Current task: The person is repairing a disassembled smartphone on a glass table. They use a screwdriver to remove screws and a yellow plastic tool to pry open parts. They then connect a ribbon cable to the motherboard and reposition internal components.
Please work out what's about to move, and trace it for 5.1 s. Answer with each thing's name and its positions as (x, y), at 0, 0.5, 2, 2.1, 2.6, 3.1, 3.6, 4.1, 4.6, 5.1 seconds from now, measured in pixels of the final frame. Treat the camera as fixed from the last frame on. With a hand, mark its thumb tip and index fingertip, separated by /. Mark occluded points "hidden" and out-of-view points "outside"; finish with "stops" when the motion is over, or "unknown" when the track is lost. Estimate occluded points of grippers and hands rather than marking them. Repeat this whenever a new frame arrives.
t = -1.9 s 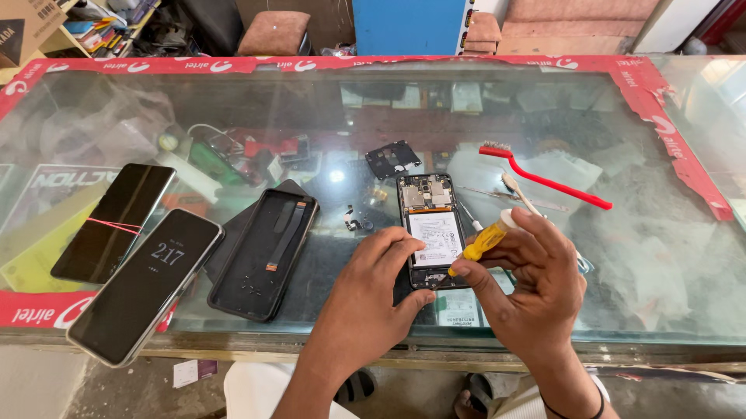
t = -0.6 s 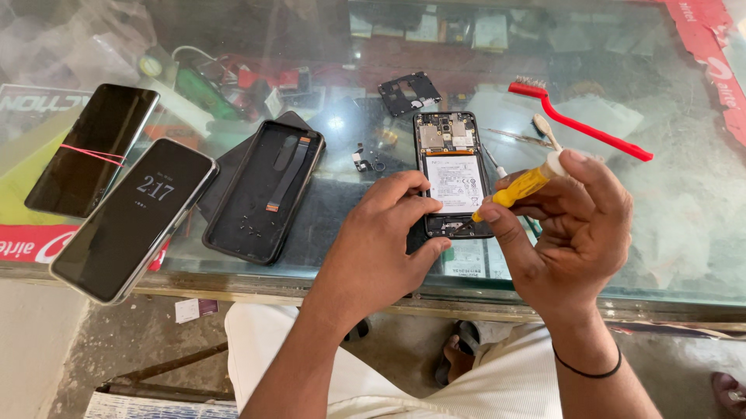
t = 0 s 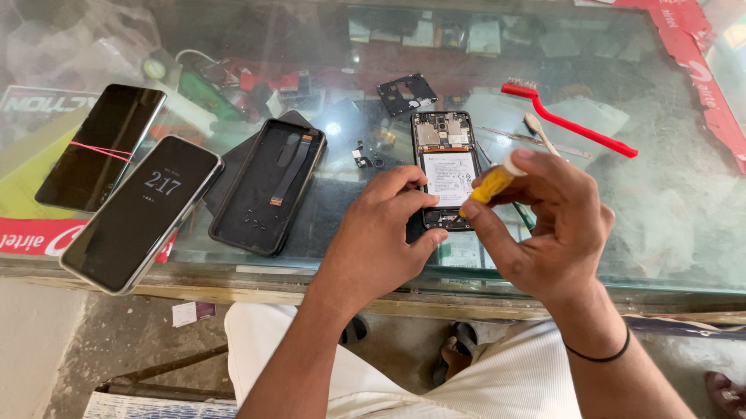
yellow screwdriver: (492, 186) (485, 191) (458, 208) (454, 210) (520, 191) (581, 204) (594, 222) (583, 218) (553, 229) (521, 227)
left hand: (442, 240)/(432, 208) (435, 235)/(427, 205) (434, 231)/(428, 205) (434, 231)/(429, 203) (434, 232)/(427, 203) (444, 239)/(448, 225) (436, 225)/(435, 223) (354, 189)/(357, 186) (414, 234)/(420, 214) (412, 244)/(420, 229)
right hand: (467, 203)/(526, 154) (468, 208)/(447, 164) (467, 197)/(473, 167) (469, 199)/(458, 162) (486, 206)/(502, 191) (576, 206)/(583, 202) (586, 217)/(597, 210) (577, 220)/(593, 207) (545, 238)/(559, 218) (513, 229)/(512, 211)

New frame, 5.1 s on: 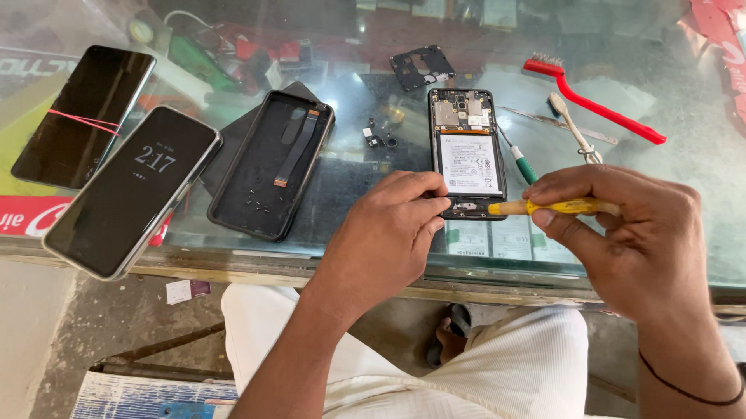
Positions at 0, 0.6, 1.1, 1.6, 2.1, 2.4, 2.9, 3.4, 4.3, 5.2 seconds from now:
yellow screwdriver: (548, 207) (479, 180) (472, 192) (481, 194) (491, 188) (509, 181) (597, 180) (633, 182) (632, 185) (630, 161)
left hand: (438, 221)/(446, 207) (440, 218)/(448, 206) (437, 217)/(443, 204) (438, 218)/(444, 207) (441, 217)/(446, 209) (444, 221)/(446, 206) (450, 218)/(453, 211) (440, 231)/(444, 220) (436, 218)/(441, 218) (367, 165)/(369, 158)
right hand: (539, 209)/(540, 192) (513, 190)/(528, 196) (472, 190)/(432, 168) (451, 215)/(426, 164) (474, 201)/(469, 150) (491, 191)/(485, 154) (576, 183)/(603, 176) (621, 189)/(648, 199) (611, 187)/(635, 200) (635, 169)/(648, 167)

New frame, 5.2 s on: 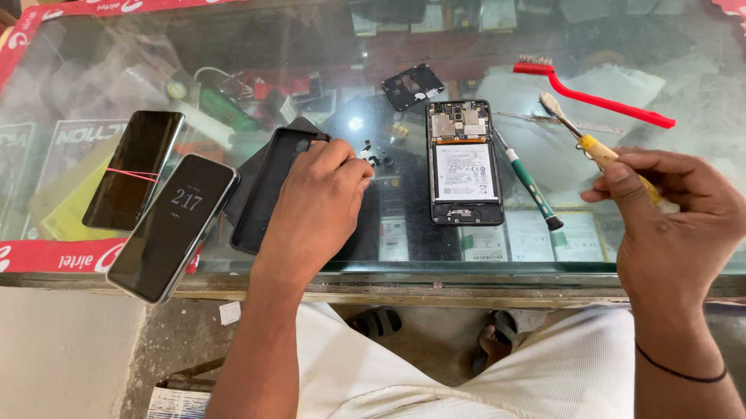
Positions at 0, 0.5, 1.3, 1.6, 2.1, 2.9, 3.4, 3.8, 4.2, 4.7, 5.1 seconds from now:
yellow screwdriver: (604, 155) (597, 179) (503, 169) (499, 170) (484, 167) (431, 206) (439, 203) (446, 201) (433, 208) (487, 186) (477, 191)
left hand: (366, 184)/(367, 178) (428, 225)/(437, 202) (426, 221)/(435, 205) (425, 221)/(434, 204) (425, 221)/(434, 204) (421, 222)/(428, 205) (410, 221)/(432, 203) (413, 224)/(434, 207) (411, 222)/(435, 206) (421, 230)/(433, 209) (424, 231)/(432, 209)
right hand: (609, 162)/(622, 159) (586, 183)/(630, 150) (496, 183)/(510, 127) (493, 182)/(508, 128) (482, 181)/(490, 126) (444, 189)/(501, 187) (469, 202)/(482, 186) (449, 208)/(447, 176) (426, 223)/(394, 198) (479, 204)/(475, 192) (461, 210)/(460, 198)

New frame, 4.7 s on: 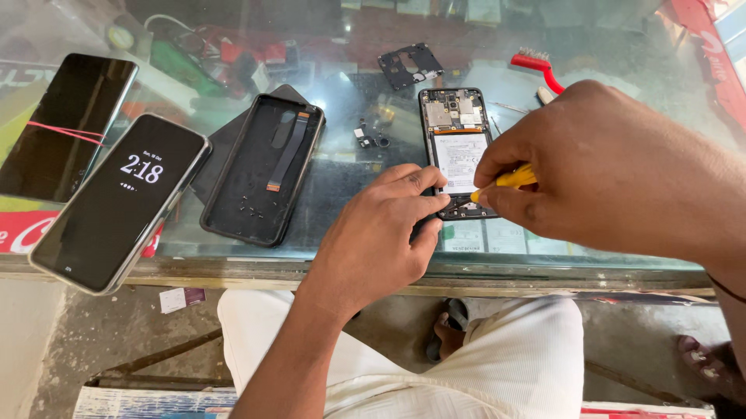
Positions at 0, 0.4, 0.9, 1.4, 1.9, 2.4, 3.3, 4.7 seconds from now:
yellow screwdriver: (511, 182) (502, 187) (478, 199) (495, 196) (576, 184) (578, 194) (579, 203) (599, 161)
smartphone in clear case: (120, 204) (120, 204) (120, 204) (120, 204) (120, 204) (120, 204) (120, 204) (137, 177)
left hand: (432, 223)/(445, 203) (434, 225)/(442, 202) (439, 223)/(443, 203) (440, 223)/(442, 206) (439, 226)/(446, 209) (436, 225)/(433, 225) (443, 228)/(446, 201) (165, 210)/(77, 144)
right hand: (502, 200)/(495, 187) (484, 205)/(480, 192) (468, 207)/(444, 177) (489, 212)/(471, 174) (561, 181)/(584, 172) (563, 190)/(583, 187) (558, 196)/(613, 172) (590, 169)/(645, 123)

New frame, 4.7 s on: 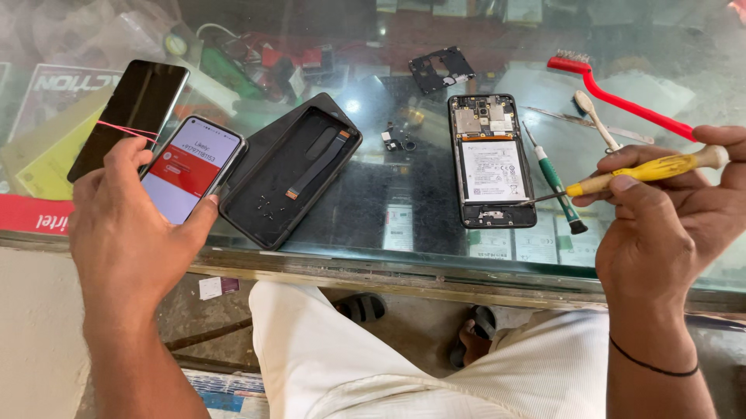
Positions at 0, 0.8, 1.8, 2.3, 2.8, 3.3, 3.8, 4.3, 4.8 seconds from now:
yellow screwdriver: (635, 175) (604, 165) (530, 164) (535, 161) (525, 165) (521, 166) (509, 198) (535, 198) (629, 204)
smartphone in clear case: (186, 177) (158, 191) stops
left hand: (209, 207)/(139, 148) (409, 242)/(404, 213) (456, 234)/(456, 208) (456, 235)/(456, 209) (455, 235)/(455, 209) (453, 233)/(454, 209) (454, 230)/(452, 209) (453, 231)/(453, 208) (457, 229)/(464, 217)
right hand: (625, 183)/(689, 136) (586, 168)/(659, 115) (506, 180)/(555, 103) (507, 176)/(558, 106) (506, 185)/(545, 113) (497, 185)/(531, 116) (481, 226)/(501, 171) (488, 223)/(514, 181) (601, 199)/(627, 188)

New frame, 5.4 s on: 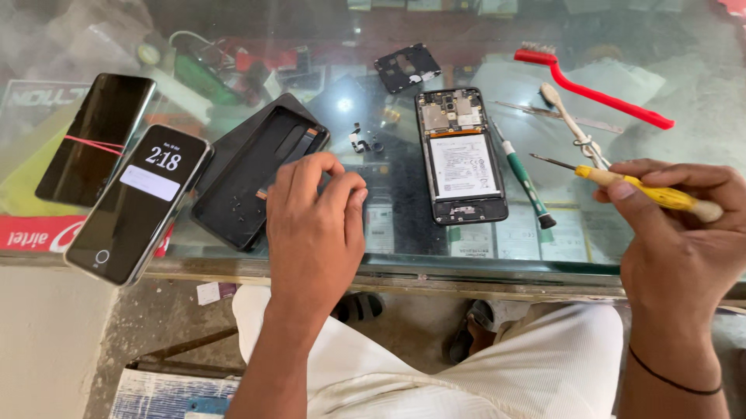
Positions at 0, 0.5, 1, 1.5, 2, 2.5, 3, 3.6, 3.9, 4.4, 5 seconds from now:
yellow screwdriver: (635, 187) (629, 192) (649, 190) (665, 194) (657, 194) (626, 186) (601, 174) (570, 175) (566, 171) (569, 178) (569, 178)
black ribbon cable: (289, 158) (289, 158) (289, 158) (289, 158) (289, 158) (289, 158) (289, 158) (296, 156) (295, 154) (305, 168) (438, 275)
small black metal bracket: (463, 211) (463, 211) (467, 211) (471, 211) (461, 201) (392, 210) (379, 209) stops
left hand: (360, 193)/(358, 192) (384, 183)/(385, 173) (454, 223)/(454, 225) (445, 215)/(446, 208) (462, 202)/(450, 196) (381, 212)/(381, 206) (256, 178)/(250, 169) (287, 178)/(276, 183) (288, 174)/(278, 170) (300, 169)/(305, 164) (442, 280)/(445, 280)
right hand: (617, 186)/(651, 190) (611, 184)/(646, 187) (618, 178)/(652, 182) (615, 178)/(651, 181) (614, 182)/(648, 186) (610, 183)/(643, 181) (606, 181)/(605, 190) (587, 193)/(579, 182) (588, 189)/(579, 180) (603, 180)/(601, 169) (455, 328)/(449, 328)

